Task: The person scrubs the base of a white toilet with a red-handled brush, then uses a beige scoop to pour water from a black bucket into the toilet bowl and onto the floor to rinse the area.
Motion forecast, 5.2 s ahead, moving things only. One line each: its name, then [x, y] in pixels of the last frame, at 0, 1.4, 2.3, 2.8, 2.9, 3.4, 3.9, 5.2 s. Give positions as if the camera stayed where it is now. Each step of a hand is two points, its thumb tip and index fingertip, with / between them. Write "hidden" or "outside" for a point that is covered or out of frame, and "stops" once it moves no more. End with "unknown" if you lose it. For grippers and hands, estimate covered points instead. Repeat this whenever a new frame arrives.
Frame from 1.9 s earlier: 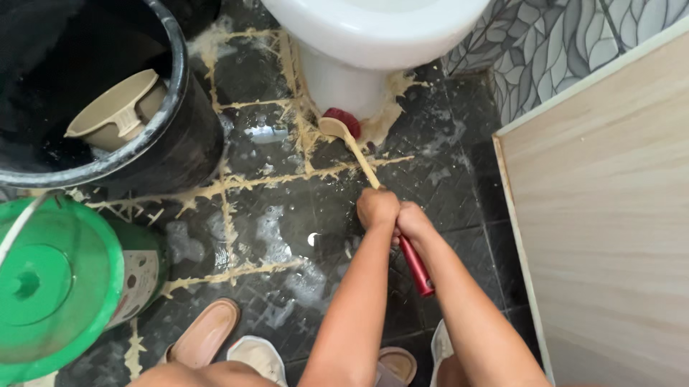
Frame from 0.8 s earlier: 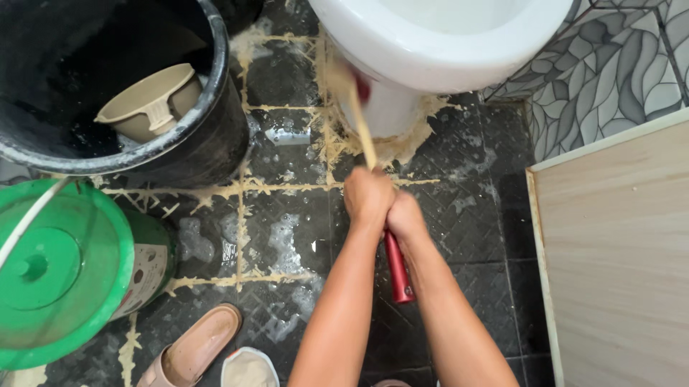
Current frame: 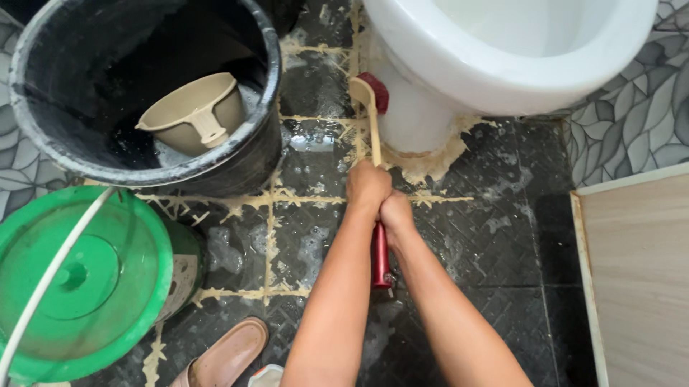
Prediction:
red-handled toilet brush: [377, 163] [376, 122] [386, 115] [397, 156] [406, 173] [419, 137] [410, 106] [441, 156]
left hand: [383, 162]/[377, 167] [377, 129]/[378, 136] [386, 125]/[386, 129] [400, 159]/[400, 174] [409, 175]/[409, 187] [426, 139]/[423, 147] [412, 109]/[416, 127] [449, 152]/[448, 166]
right hand: [375, 187]/[368, 191] [380, 149]/[373, 158] [390, 145]/[382, 152] [395, 184]/[383, 192] [402, 204]/[389, 208] [425, 166]/[419, 176] [419, 141]/[415, 151] [442, 179]/[431, 187]

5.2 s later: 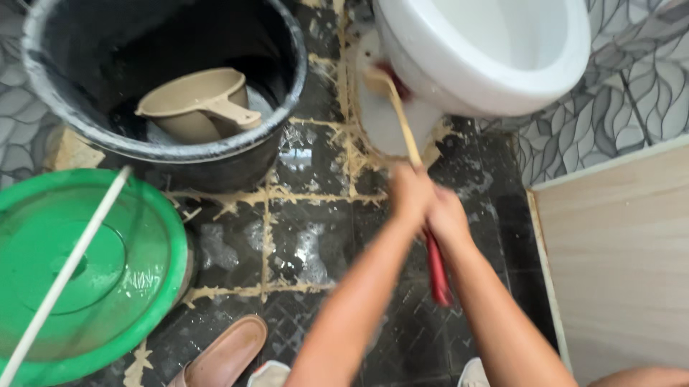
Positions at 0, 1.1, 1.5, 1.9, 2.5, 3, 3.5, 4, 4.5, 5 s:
red-handled toilet brush: [417, 164] [428, 172] [500, 213] [468, 187] [460, 181] [455, 169] [460, 171] [461, 187] [464, 189] [501, 217]
left hand: [423, 162]/[421, 174] [439, 161]/[439, 185] [515, 215]/[507, 233] [489, 183]/[487, 206] [484, 183]/[487, 206] [475, 169]/[472, 191] [483, 170]/[480, 193] [474, 182]/[476, 203] [483, 188]/[482, 207] [516, 213]/[510, 230]
right hand: [419, 183]/[409, 190] [435, 208]/[425, 211] [518, 258]/[506, 271] [493, 227]/[485, 243] [480, 219]/[473, 235] [472, 209]/[475, 229] [482, 214]/[479, 233] [478, 223]/[475, 243] [482, 231]/[472, 241] [523, 259]/[508, 272]

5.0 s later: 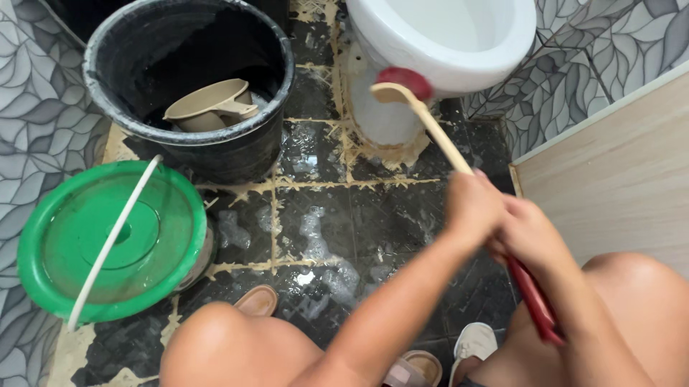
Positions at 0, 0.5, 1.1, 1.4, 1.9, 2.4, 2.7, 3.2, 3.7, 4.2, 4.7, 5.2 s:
red-handled toilet brush: [467, 173] [479, 184] [492, 195] [441, 160] [434, 156] [457, 172] [418, 151] [397, 140] [400, 158] [376, 135] [344, 92] [347, 90]
left hand: [482, 170]/[480, 186] [497, 179]/[491, 194] [507, 192]/[506, 210] [454, 157]/[455, 173] [449, 153]/[455, 172] [473, 174]/[475, 187] [438, 152]/[436, 164] [413, 143]/[415, 158] [415, 159]/[415, 173] [391, 141]/[386, 150] [370, 116]/[368, 126] [382, 128]/[378, 132]
right hand: [485, 203]/[474, 216] [499, 215]/[486, 225] [509, 224]/[500, 242] [461, 188]/[456, 205] [451, 185]/[447, 197] [473, 205]/[469, 214] [430, 175]/[431, 192] [407, 167]/[407, 178] [406, 186]/[397, 191] [382, 173]/[373, 183] [355, 132]/[349, 144] [359, 130]/[358, 141]

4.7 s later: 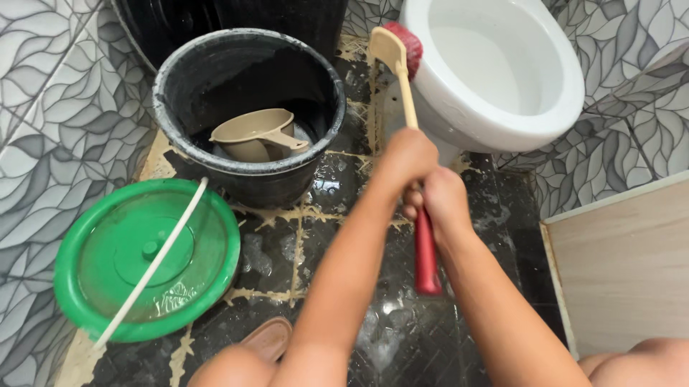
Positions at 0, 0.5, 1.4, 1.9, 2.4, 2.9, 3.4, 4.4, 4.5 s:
red-handled toilet brush: [412, 128] [416, 127] [473, 182] [451, 170] [434, 137] [421, 123] [428, 121] [465, 181] [431, 134]
left hand: [431, 152]/[425, 161] [443, 165]/[437, 168] [495, 197]/[476, 193] [472, 194]/[461, 196] [458, 161]/[452, 173] [434, 143]/[434, 157] [445, 141]/[446, 158] [482, 187]/[461, 187] [453, 149]/[449, 164]
right hand: [421, 167]/[416, 179] [425, 166]/[425, 177] [491, 218]/[481, 232] [467, 212]/[460, 221] [453, 173]/[449, 187] [432, 163]/[432, 171] [439, 159]/[443, 172] [486, 221]/[476, 234] [446, 174]/[441, 185]

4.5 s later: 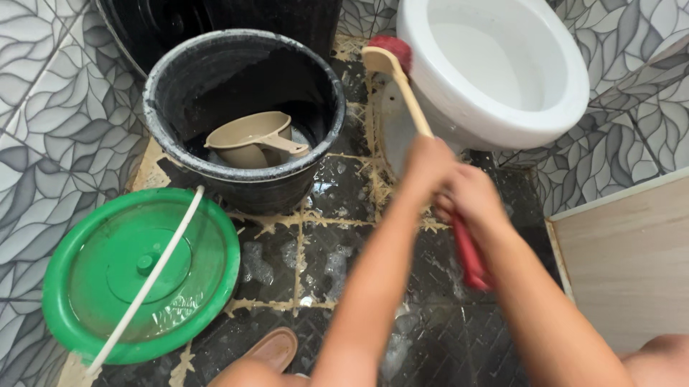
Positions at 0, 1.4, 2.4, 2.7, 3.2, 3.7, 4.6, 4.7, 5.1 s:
red-handled toilet brush: [427, 135] [522, 269] [475, 235] [492, 237] [501, 255] [461, 239] [443, 224] [430, 226] [437, 218]
left hand: [450, 149]/[447, 164] [532, 255]/[532, 255] [472, 199]/[459, 219] [487, 202]/[471, 221] [494, 212]/[479, 235] [460, 213]/[463, 236] [432, 216]/[444, 228] [422, 221]/[435, 234] [432, 208]/[434, 221]
right hand: [445, 176]/[441, 187] [542, 297]/[526, 267] [496, 247]/[489, 234] [508, 252]/[499, 237] [521, 272]/[517, 257] [453, 255]/[462, 235] [443, 253]/[455, 217] [430, 262]/[439, 223] [435, 237]/[443, 210]

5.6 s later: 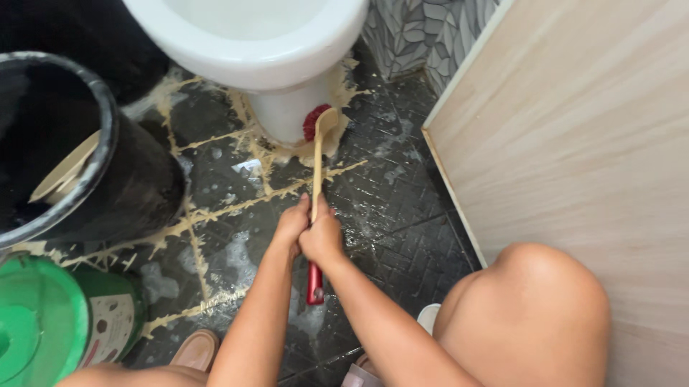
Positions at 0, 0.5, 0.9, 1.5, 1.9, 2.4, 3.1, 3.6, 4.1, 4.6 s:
red-handled toilet brush: [315, 202] [342, 172] [339, 191] [342, 200] [354, 197] [331, 174] [323, 171] [336, 191] [332, 200] [318, 166]
left hand: [307, 195]/[323, 208] [298, 189]/[303, 192] [287, 198]/[280, 195] [320, 236]/[310, 248] [273, 256]/[247, 235] [256, 244]/[225, 229] [268, 227]/[241, 214] [280, 224]/[253, 212] [286, 219]/[264, 208] [271, 221]/[246, 210]
right hand: [307, 224]/[321, 191] [339, 190]/[347, 152] [336, 209]/[343, 171] [334, 211]/[348, 186] [357, 230]/[361, 192] [347, 194]/[331, 167] [338, 194]/[324, 166] [344, 208]/[337, 189] [344, 224]/[334, 197] [326, 183]/[320, 158]

